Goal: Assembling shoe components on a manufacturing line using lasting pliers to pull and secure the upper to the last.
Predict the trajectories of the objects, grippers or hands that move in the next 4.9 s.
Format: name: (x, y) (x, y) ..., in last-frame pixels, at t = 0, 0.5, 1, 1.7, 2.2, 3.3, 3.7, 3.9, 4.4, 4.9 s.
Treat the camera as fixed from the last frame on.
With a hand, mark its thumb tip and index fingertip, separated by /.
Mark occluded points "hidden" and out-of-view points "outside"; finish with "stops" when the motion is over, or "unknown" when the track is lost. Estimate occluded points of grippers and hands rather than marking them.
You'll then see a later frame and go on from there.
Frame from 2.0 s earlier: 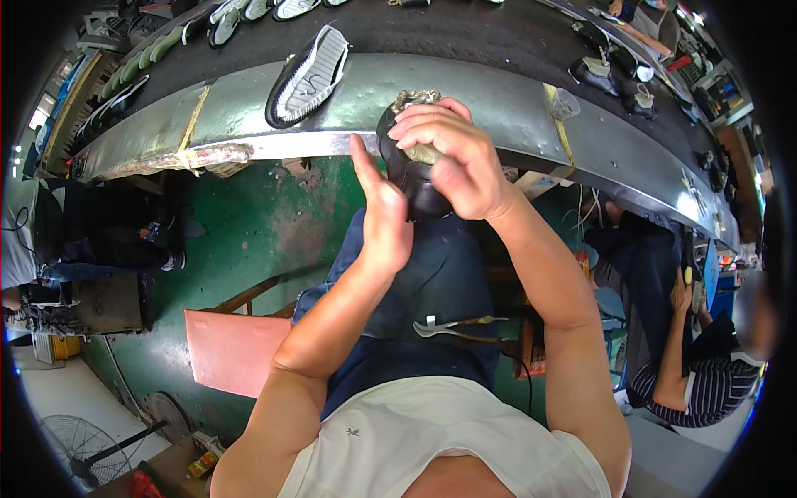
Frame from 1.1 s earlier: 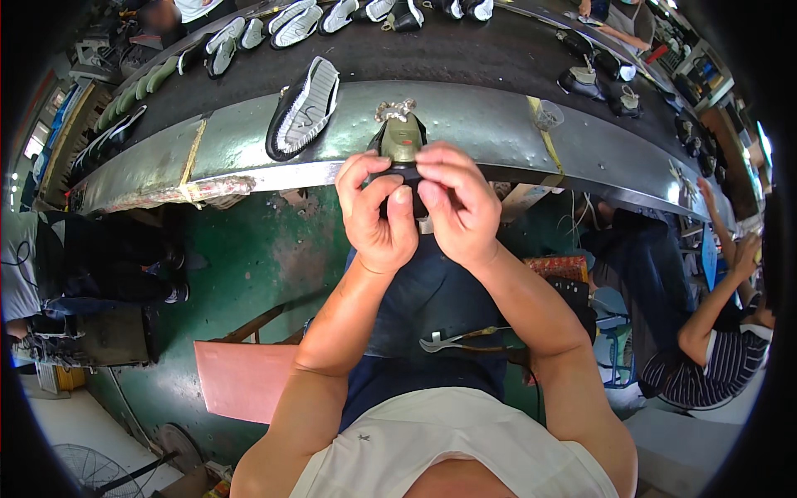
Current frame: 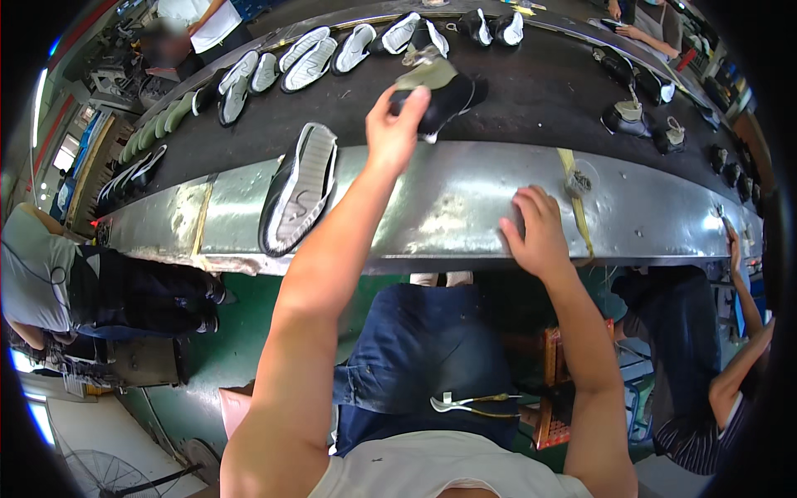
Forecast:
black shoe on green last: (436, 98) (454, 90) stops
black shoe on green last: (299, 189) (299, 189) (292, 204) (423, 398) (428, 391) (433, 395) (430, 389) (433, 386) (428, 391) (437, 408)
metal lasting pliers: (471, 405) (471, 405) (471, 405) (494, 348) (467, 304) (469, 357) (464, 344) (463, 345) (458, 361) (510, 400)
left hand: (424, 93)/(413, 86) (395, 64)/(378, 56) (314, 151)/(298, 135) (418, 364)/(423, 341) (418, 349)/(425, 332) (429, 364)/(434, 335) (424, 352)/(434, 328) (428, 345)/(433, 323) (421, 345)/(426, 327) (433, 435)/(443, 426)

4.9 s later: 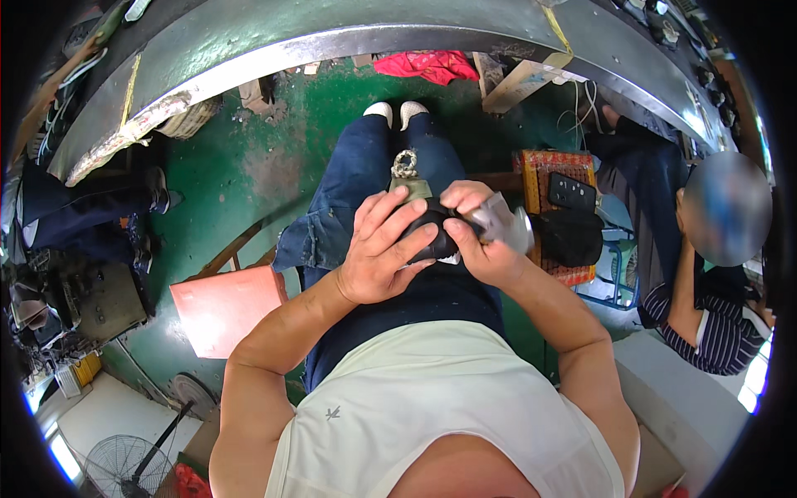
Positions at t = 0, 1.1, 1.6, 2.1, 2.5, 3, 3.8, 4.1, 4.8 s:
black shoe on green last: (421, 218) (409, 195) (412, 208) (426, 212) (427, 217) (429, 208) (420, 211) (430, 196) (422, 213)
metal lasting pliers: (501, 224) (430, 200) (463, 193) (481, 210) (442, 236) (444, 206) (449, 210) (487, 205) (465, 229)
left hand: (420, 260)/(434, 233) (412, 236)/(385, 172) (389, 192)/(396, 197) (399, 248)/(407, 190) (407, 226)/(404, 206) (407, 212)/(401, 183) (402, 240)/(382, 201) (382, 241)/(389, 172) (401, 217)/(399, 217)
right hand: (446, 221)/(454, 202) (425, 241)/(436, 187) (435, 217)/(432, 203) (479, 240)/(472, 226) (471, 249)/(468, 235) (469, 227)/(467, 205) (456, 230)/(465, 231) (482, 228)/(478, 239) (475, 262)/(468, 244)

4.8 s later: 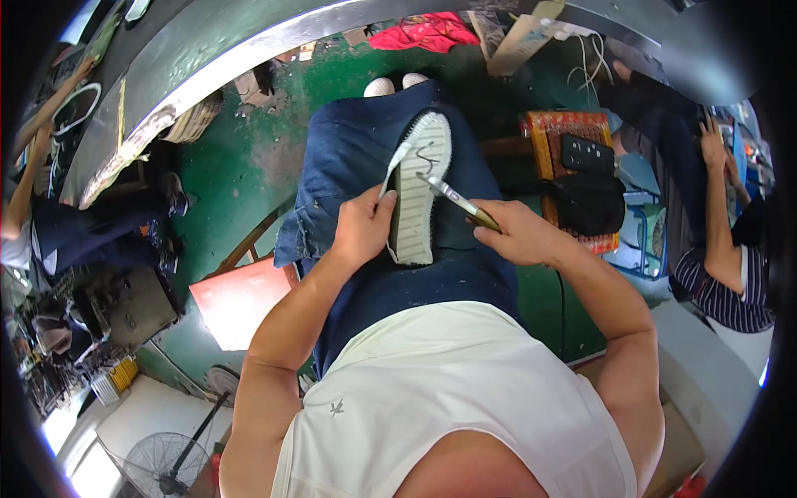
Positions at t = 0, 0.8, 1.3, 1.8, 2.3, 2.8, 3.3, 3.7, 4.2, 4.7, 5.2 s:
black shoe on green last: (417, 187) (419, 180) (415, 180) (421, 187) (418, 188) (416, 188) (416, 182) (426, 184) (378, 135) outside outside
metal lasting pliers: (458, 200) (442, 188) (440, 176) (437, 141) (441, 172) (434, 226) (439, 231) (460, 214) (566, 42) outside outside
left hand: (394, 194)/(394, 193) (409, 169)/(397, 144) (407, 176)/(396, 137) (414, 179)/(423, 151) (416, 186)/(392, 150) (420, 183)/(411, 154) (412, 183)/(390, 148) (419, 226)/(393, 183) (333, 197)/(338, 152) unknown
right hand: (477, 235)/(468, 215) (452, 220)/(459, 214) (441, 209)/(441, 215) (450, 147)/(454, 168) (451, 196)/(469, 200) (460, 241)/(464, 226) (460, 253)/(472, 240) (477, 236)/(492, 244) (571, 66)/(586, 52) outside outside

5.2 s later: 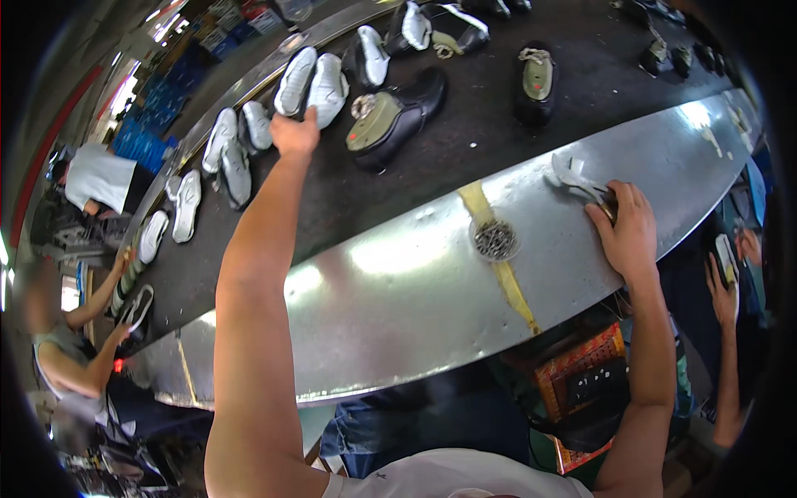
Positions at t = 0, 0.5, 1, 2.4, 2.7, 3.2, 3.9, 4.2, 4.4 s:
metal lasting pliers: (583, 186) (575, 179) (579, 177) outside (209, 349) (477, 443) (426, 481) (420, 478) (423, 473)
black shoe with pale insole: (326, 90) (287, 122) (233, 345) (205, 373) stops
black shoe on green last: (295, 81) (295, 81) (295, 81) (379, 25) (370, 302) (454, 429) (429, 434) stops
left hand: (312, 109)/(277, 112) (258, 136)/(273, 139) (235, 391)/(216, 345) (312, 385)/(279, 355) (312, 417)/(217, 462) (426, 491)/(410, 453) (385, 467)/(385, 440) (379, 472)/(378, 444) (379, 462)/(378, 440)
right hand: (596, 208)/(611, 189) (589, 204)/(606, 188) (590, 199)/(607, 187) outside (226, 368)/(222, 325) (468, 460)/(468, 447) outside/(430, 493) (431, 497)/(433, 486) (440, 494)/(438, 484)

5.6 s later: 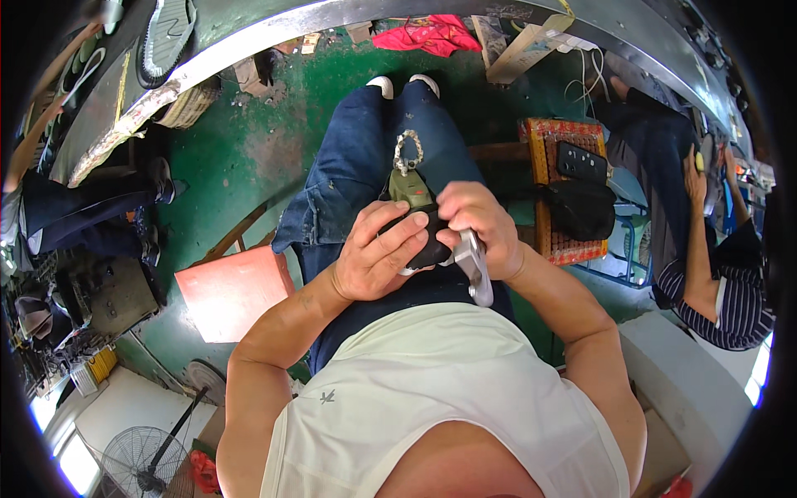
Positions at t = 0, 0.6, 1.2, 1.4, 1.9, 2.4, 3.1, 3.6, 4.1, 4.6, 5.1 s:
metal lasting pliers: (473, 264) (452, 144) (448, 161) (460, 166) (438, 189) (430, 193) (427, 146) (436, 172) (496, 183) (457, 195) (453, 199)
black shoe on green last: (413, 218) (408, 197) (408, 186) (414, 187) (426, 182) (410, 178) (418, 182) (417, 177) (409, 156) (422, 185) (432, 183)
left hand: (426, 257)/(424, 232) (417, 221)/(388, 155) (390, 184)/(403, 167) (393, 200)/(407, 164) (405, 194)/(403, 169) (369, 168)/(378, 165) (414, 191)/(416, 156) (408, 227)/(379, 160) (428, 103)/(407, 74) (409, 202)/(392, 170) (411, 197)/(408, 193)
right hand: (437, 235)/(452, 222) (427, 192)/(434, 157) (433, 195)/(437, 178) (442, 200)/(441, 183) (467, 203)/(468, 188) (446, 224)/(449, 210) (440, 165)/(458, 165) (448, 202)/(463, 205) (486, 205)/(482, 196) (477, 226)/(468, 206) (486, 226)/(491, 213)

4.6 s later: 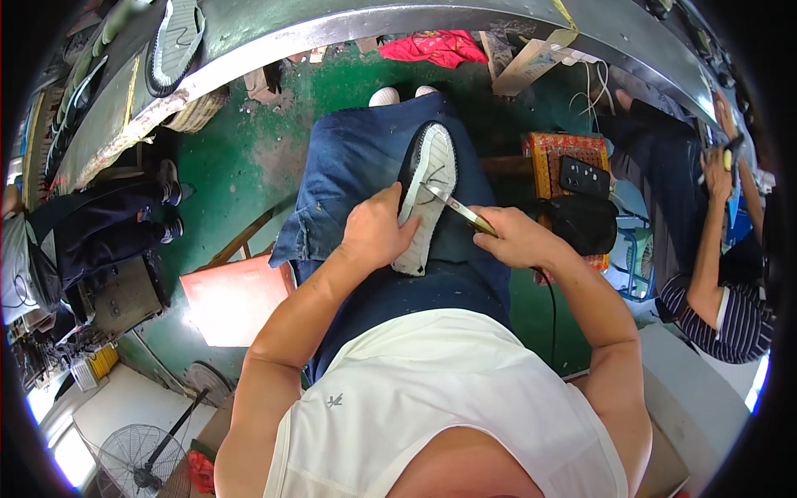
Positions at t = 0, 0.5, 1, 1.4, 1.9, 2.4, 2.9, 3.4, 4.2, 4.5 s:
metal lasting pliers: (458, 208) (454, 211) (456, 216) (454, 191) (447, 165) (439, 208) (615, 30) outside (606, 1) outside
black shoe on green last: (425, 197) (434, 195) (428, 196) (429, 189) (434, 192) (429, 192) (384, 142) outside outside outside
left hand: (411, 213)/(395, 181) (412, 209)/(410, 204) (423, 223)/(398, 167) (421, 209)/(398, 162) (426, 207)/(434, 170) (420, 239)/(393, 180) (380, 93)/(393, 97) outside outside unknown
right hand: (477, 239)/(469, 219) (486, 239)/(491, 226) (478, 231)/(476, 214) (460, 219)/(469, 224) (458, 180)/(468, 193) (453, 228)/(467, 226) (612, 43)/(620, 49) outside/(617, 3) (610, 11)/(622, 7) (606, 6)/(618, 3)

